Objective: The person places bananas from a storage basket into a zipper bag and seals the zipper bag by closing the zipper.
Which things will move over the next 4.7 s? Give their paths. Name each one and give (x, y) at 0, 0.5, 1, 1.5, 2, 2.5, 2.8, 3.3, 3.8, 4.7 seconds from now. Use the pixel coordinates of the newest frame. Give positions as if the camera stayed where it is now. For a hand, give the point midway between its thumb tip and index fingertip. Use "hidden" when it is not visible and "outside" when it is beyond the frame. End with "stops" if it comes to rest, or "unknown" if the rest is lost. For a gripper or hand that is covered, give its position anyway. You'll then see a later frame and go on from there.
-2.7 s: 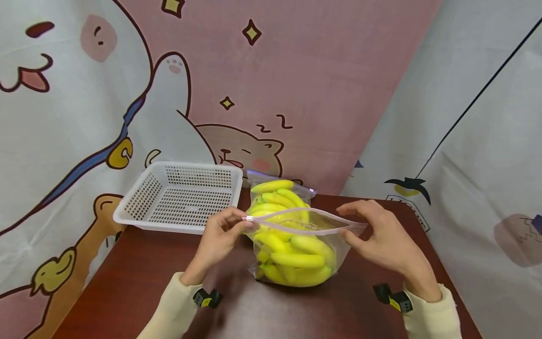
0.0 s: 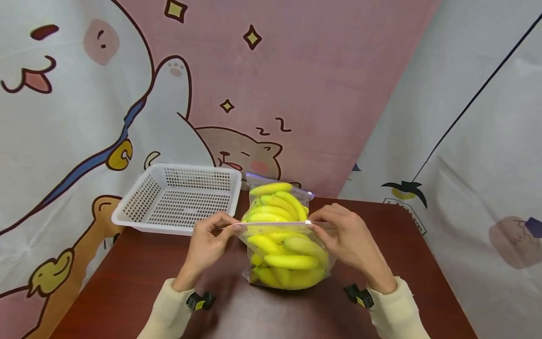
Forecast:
clear pink-zipper bag of bananas: (286, 255) (285, 256) (288, 255) (289, 254) (305, 258) (343, 252) (350, 245) (350, 235) (343, 230) (342, 223)
left hand: (246, 228) (244, 228) (248, 227) (266, 252) (285, 261) (317, 254) (328, 248) (333, 234) (335, 228) (337, 223)
right hand: (315, 228) (343, 227) (358, 229) (336, 239) (331, 264) (368, 263) (381, 256) (386, 238) (365, 227) (366, 218)

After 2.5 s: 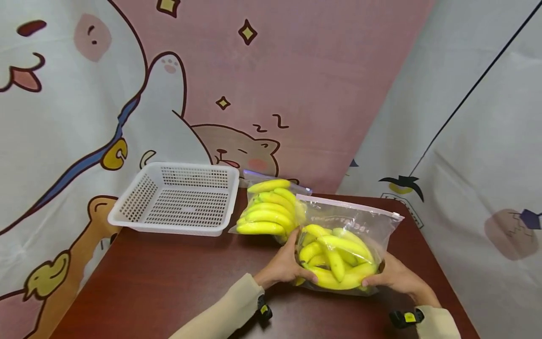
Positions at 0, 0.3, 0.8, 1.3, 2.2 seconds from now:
clear pink-zipper bag of bananas: (342, 249) (349, 241) (349, 231) (342, 226) (341, 220)
left hand: (316, 251) (327, 245) (332, 230) (334, 225) (336, 220)
right hand: (366, 259) (380, 251) (384, 234) (364, 223) (365, 214)

